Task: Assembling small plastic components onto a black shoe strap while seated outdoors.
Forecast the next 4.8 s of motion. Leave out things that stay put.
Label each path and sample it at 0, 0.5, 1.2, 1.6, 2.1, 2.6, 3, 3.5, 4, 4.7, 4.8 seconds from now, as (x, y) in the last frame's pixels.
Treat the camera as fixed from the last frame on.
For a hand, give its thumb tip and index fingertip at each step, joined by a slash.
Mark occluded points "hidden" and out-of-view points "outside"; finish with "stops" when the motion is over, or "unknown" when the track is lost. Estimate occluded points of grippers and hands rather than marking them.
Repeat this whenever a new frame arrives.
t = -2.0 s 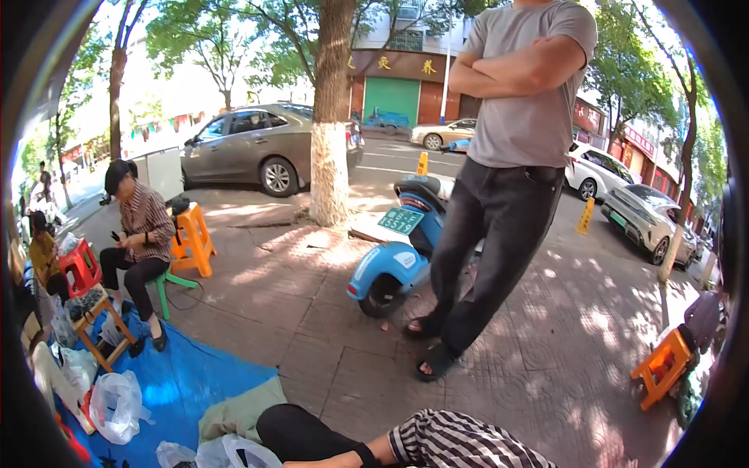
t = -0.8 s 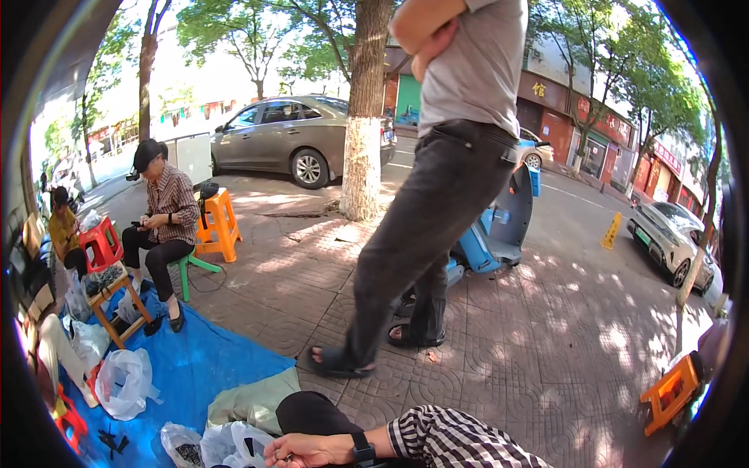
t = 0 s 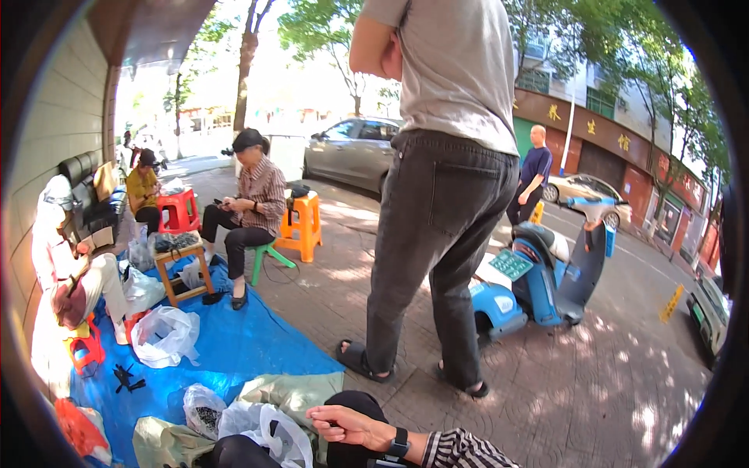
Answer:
black shoe strap: hidden hidden hidden outside (185, 458) outside outside outside outside outside (295, 467)
left hand: outside outside outside outside (199, 465)/(206, 465) outside outside outside outside outside outside
right hand: (313, 416)/(308, 418) (317, 413)/(314, 416) (318, 418)/(317, 422) (319, 417)/(318, 421) (307, 437)/(302, 440) (300, 465)/outside (305, 463)/outside outside outside outside outside

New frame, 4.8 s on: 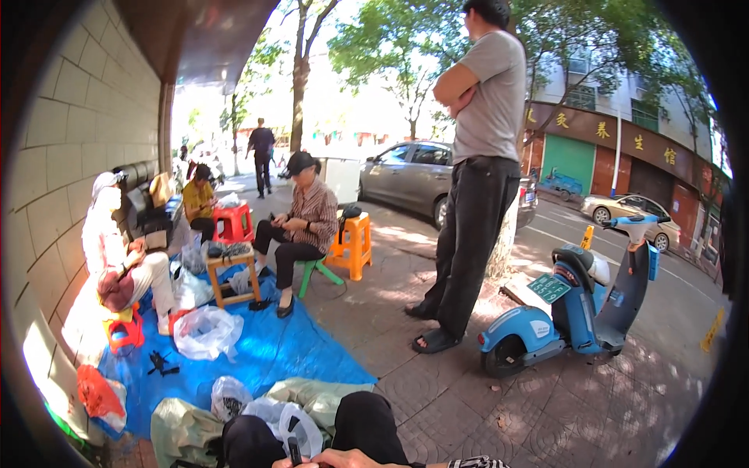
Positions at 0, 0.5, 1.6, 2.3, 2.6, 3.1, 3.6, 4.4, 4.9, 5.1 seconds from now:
black shoe strap: (294, 450) hidden hidden hidden hidden (308, 462) (318, 459) (318, 463) (327, 445) (329, 444)
small strap buckle: hidden hidden hidden hidden hidden (314, 452) (329, 445) (329, 448) (340, 427) (340, 428)
left hand: outside outside outside outside outside outside (307, 466)/outside outside (315, 447)/(330, 460) (318, 450)/(331, 461)
right hand: outside/(316, 465) outside/(318, 466) outside outside outside (321, 450)/(311, 450) (338, 441)/(322, 439) (338, 444)/(323, 443) (352, 422)/(335, 424) (351, 425)/(335, 425)

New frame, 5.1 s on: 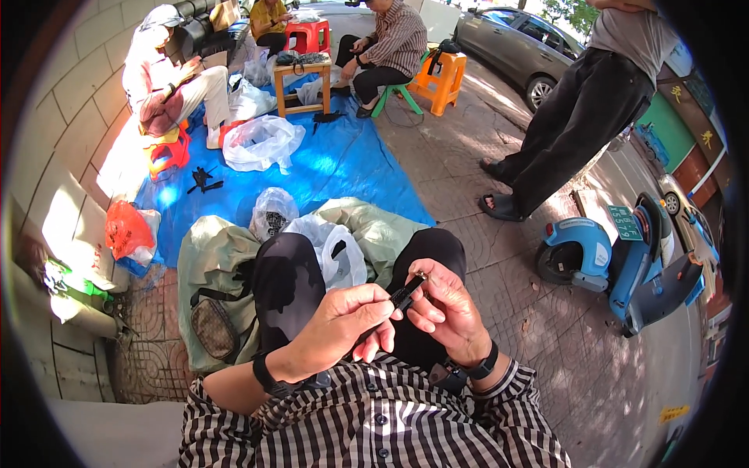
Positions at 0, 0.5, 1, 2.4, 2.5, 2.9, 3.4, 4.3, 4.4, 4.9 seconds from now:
black shoe strap: (401, 295) (408, 298) (410, 304) (429, 318) (432, 318) (433, 304) (420, 301) (368, 315) (372, 314) (393, 308)
small strap buckle: (420, 276) (429, 278) (432, 294) (418, 327) (420, 326) (420, 312) hidden hidden hidden (397, 307)
left hand: (388, 302)/(396, 319) (394, 315)/(402, 317) (393, 317)/(401, 326) (410, 328)/(409, 345) (414, 326)/(412, 344) (415, 316)/(418, 328) (404, 317)/(411, 313) (361, 317)/(356, 339) (361, 329)/(358, 347) (375, 303)/(374, 326)
right hand: (435, 275)/(415, 270) (443, 279)/(423, 269) (439, 302)/(431, 278) (426, 332)/(414, 316) (428, 332)/(415, 315) (424, 320)/(414, 305) (420, 312)/(408, 304) (376, 329)/(375, 312) (378, 338)/(377, 321) (397, 320)/(392, 303)

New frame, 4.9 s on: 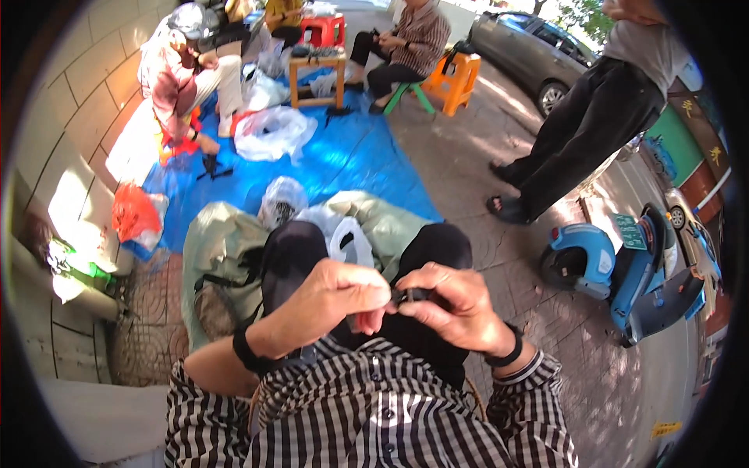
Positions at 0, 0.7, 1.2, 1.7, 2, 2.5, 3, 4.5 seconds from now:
black shoe strap: (404, 296) (404, 298) (398, 300) (392, 305) (392, 310) (401, 304) (440, 272) (426, 295)
small strap buckle: (408, 296) (409, 299) (407, 300) (410, 307) (411, 313) (417, 307) (450, 278) (429, 296)
left hand: (387, 291)/(384, 314) (392, 292)/(386, 310) (381, 297)/(380, 314) (392, 315)/(386, 310) (390, 320)/(386, 310) (388, 301)/(387, 307) (433, 267)/(423, 272) (417, 289)/(402, 302)
right hand: (408, 309)/(403, 291) (401, 312)/(404, 291) (396, 312)/(399, 292) (399, 310)/(405, 286) (406, 311)/(410, 291) (405, 310)/(416, 289) (437, 285)/(452, 262) (415, 308)/(426, 285)

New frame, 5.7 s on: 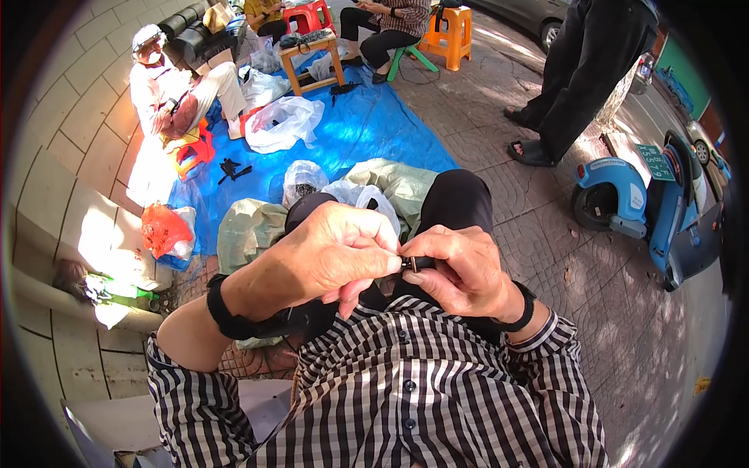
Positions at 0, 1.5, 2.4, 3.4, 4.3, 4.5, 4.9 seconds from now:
black shoe strap: (410, 263) (402, 277) (394, 291) (410, 300) (418, 297) (416, 306) (424, 301)
small strap buckle: (414, 264) (405, 278) (401, 292) (412, 303) (422, 298) (420, 309) (425, 302)
left hand: (395, 260)/(389, 271) (391, 281)/(389, 284) (386, 288)/(384, 289) (407, 316)/(403, 324) (409, 303)/(405, 309) (413, 316)/(405, 326) (409, 304)/(406, 323)
right hand: (408, 276)/(411, 250) (407, 285)/(406, 265) (405, 298)/(401, 279) (418, 308)/(420, 302) (432, 301)/(434, 297) (426, 311)/(429, 303) (433, 315)/(429, 296)

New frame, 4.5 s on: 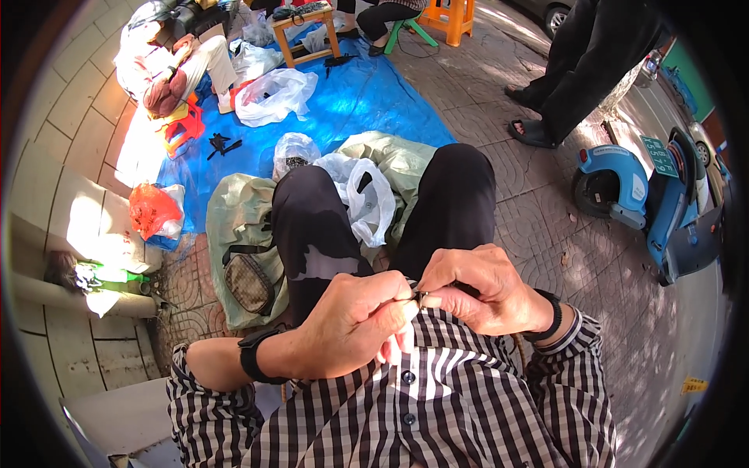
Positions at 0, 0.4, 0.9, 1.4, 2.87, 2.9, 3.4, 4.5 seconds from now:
black shoe strap: (417, 295) (427, 290) (426, 287) (428, 278) (398, 267) (397, 266) (419, 271) (434, 273)
small strap buckle: (421, 298) (428, 291) (433, 287) (438, 278) (406, 271) (406, 270) (423, 271) (442, 273)
left hand: (413, 306)/(405, 316) (410, 294)/(406, 314) (404, 291)/(410, 305) (410, 284)/(405, 302) (395, 271)/(388, 287) (396, 270)/(388, 287) (410, 273)/(407, 295) (420, 272)/(410, 293)
right hand: (428, 301)/(431, 292) (437, 306)/(432, 285) (431, 305)/(433, 274) (429, 287)/(433, 263) (417, 274)/(419, 266) (415, 271)/(420, 264) (426, 273)/(425, 264) (440, 281)/(447, 257)

